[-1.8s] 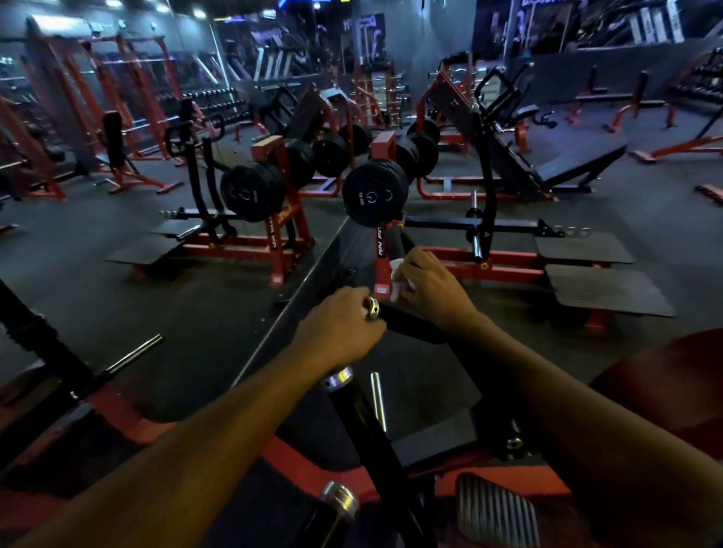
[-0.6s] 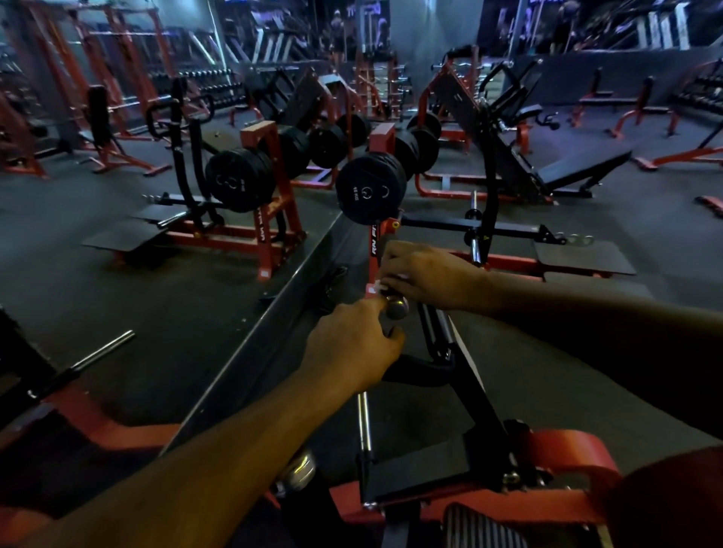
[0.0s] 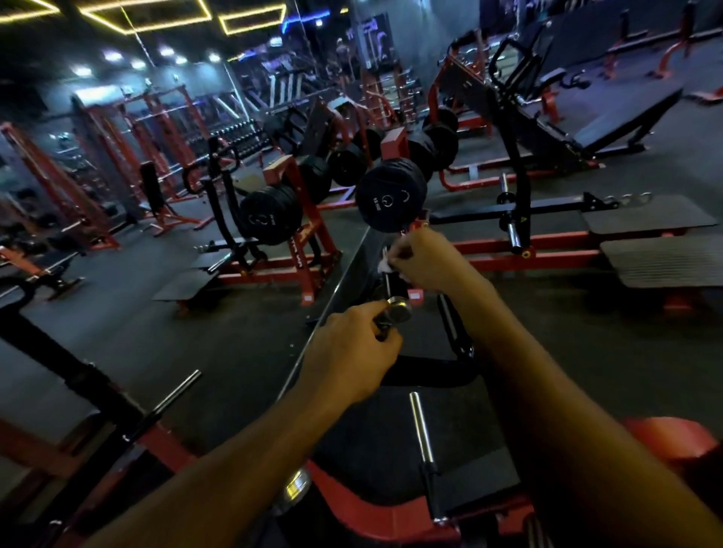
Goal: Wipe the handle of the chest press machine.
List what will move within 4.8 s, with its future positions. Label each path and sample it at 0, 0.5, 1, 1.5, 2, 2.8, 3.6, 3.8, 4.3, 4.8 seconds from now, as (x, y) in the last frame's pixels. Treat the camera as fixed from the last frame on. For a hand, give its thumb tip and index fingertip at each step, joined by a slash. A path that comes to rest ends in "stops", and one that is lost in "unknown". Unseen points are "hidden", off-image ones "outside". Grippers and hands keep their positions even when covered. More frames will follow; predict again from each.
white cleaning wipe: (386, 263) (401, 263) (404, 258) (390, 286) (383, 240) (447, 274) (438, 275) (423, 264) (384, 234) (385, 242)
left hand: (396, 323)/(402, 298) (397, 321)/(398, 291) (395, 320)/(392, 288) (398, 325)/(396, 328) (406, 339)/(395, 276) (405, 339)/(391, 277) (404, 335)/(392, 276) stops
right hand: (395, 262)/(388, 266) (409, 268)/(402, 263) (408, 269)/(402, 266) (407, 284)/(390, 287) (396, 237)/(384, 243) (454, 279)/(450, 278) (441, 270)/(434, 275) (441, 283)/(435, 286) (396, 232)/(390, 235) (393, 236)/(388, 240)

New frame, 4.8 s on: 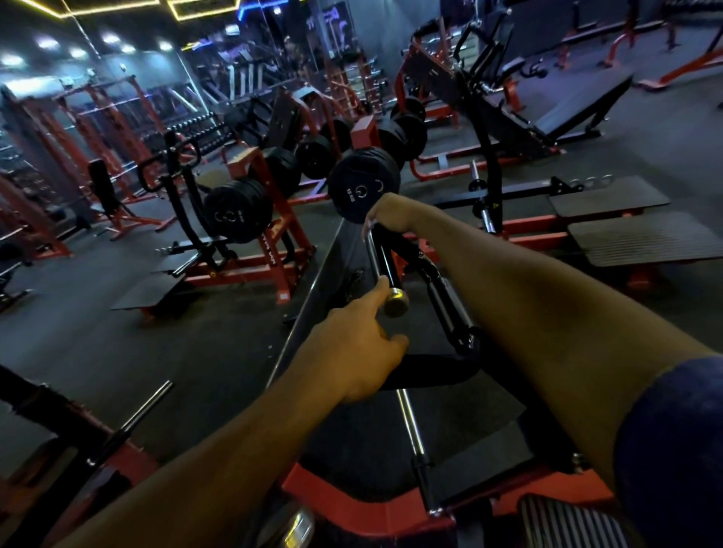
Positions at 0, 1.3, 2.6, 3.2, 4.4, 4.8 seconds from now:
white cleaning wipe: (368, 232) (421, 242) (390, 229) (358, 246) (369, 298) (408, 290)
left hand: (407, 332)/(388, 263) (407, 327)/(387, 264) (400, 324)/(386, 265) (391, 313)/(389, 274) (381, 304)/(366, 263) (380, 313)/(366, 255)
right hand: (376, 225)/(371, 230) (418, 240)/(414, 268) (397, 240)/(393, 235) (388, 239)/(367, 243) (387, 263)/(374, 312) (406, 258)/(377, 276)

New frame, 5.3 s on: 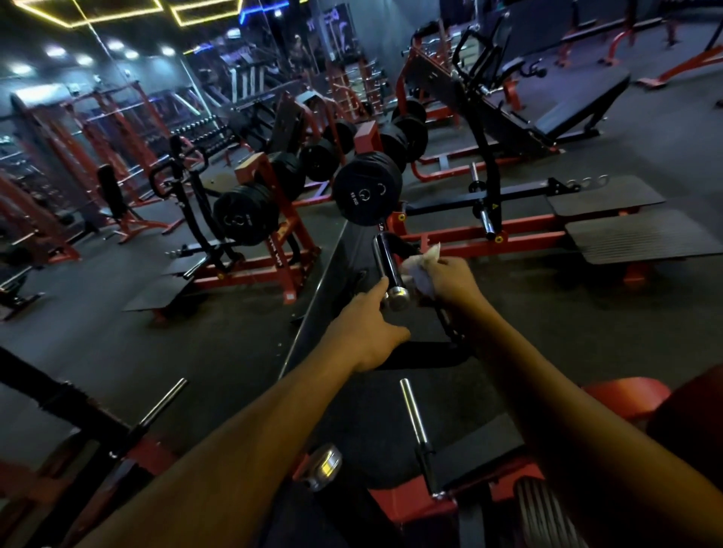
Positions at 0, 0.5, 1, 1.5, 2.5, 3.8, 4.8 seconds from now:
white cleaning wipe: (420, 269) (368, 264) (373, 233) (369, 261) (388, 223) (431, 274) (443, 313)
left hand: (408, 330)/(385, 270) (413, 326)/(402, 297) (412, 328)/(382, 280) (414, 324)/(390, 258) (412, 314)/(390, 260) (410, 307)/(390, 259) (395, 284)/(398, 279)
right hand: (416, 262)/(411, 274) (381, 265)/(363, 266) (381, 234)/(380, 240) (381, 243)/(372, 244) (402, 242)/(408, 246) (428, 272)/(436, 274) (446, 305)/(437, 306)

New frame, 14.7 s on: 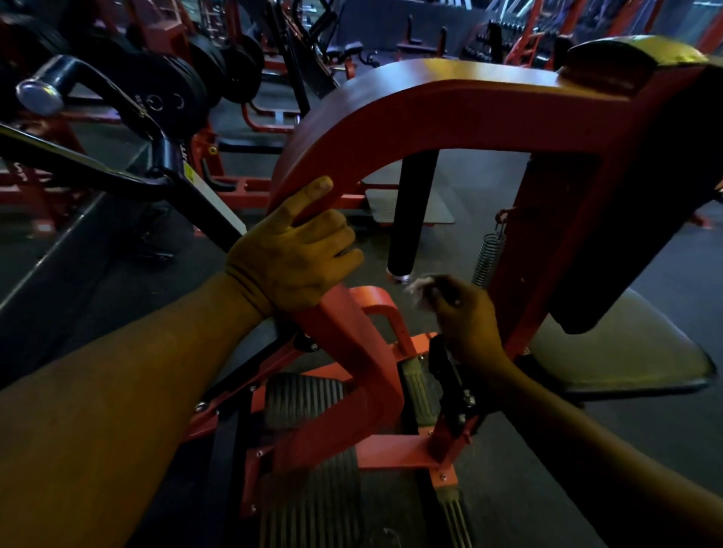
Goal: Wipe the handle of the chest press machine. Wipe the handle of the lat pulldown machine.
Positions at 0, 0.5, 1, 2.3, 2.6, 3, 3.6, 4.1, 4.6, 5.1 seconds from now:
white cleaning wipe: hidden (427, 269) hidden (407, 255) (409, 251) (569, 373) outside hidden hidden hidden

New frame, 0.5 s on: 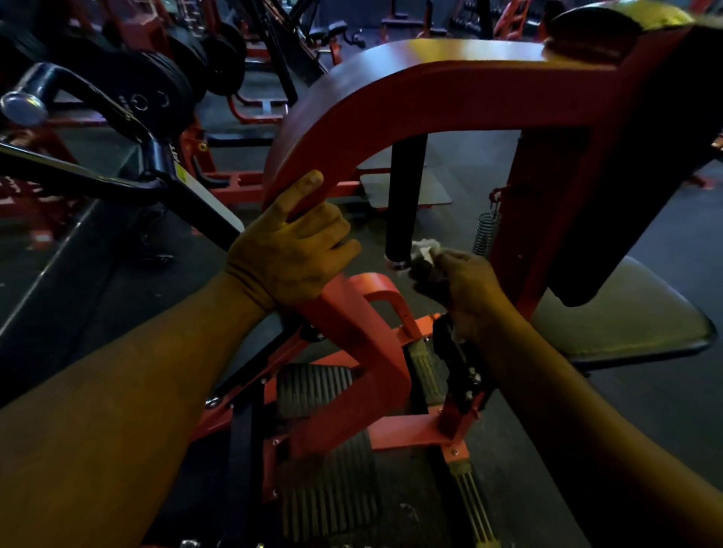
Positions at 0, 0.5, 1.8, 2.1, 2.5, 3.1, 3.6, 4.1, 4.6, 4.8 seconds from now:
white cleaning wipe: (425, 253) hidden (404, 241) (406, 236) (566, 345) outside hidden hidden hidden hidden
right hand: (435, 251)/(415, 255) (411, 152)/(407, 152) (376, 245)/(385, 251) (392, 254)/(405, 278) (564, 343)/(520, 345) outside unknown

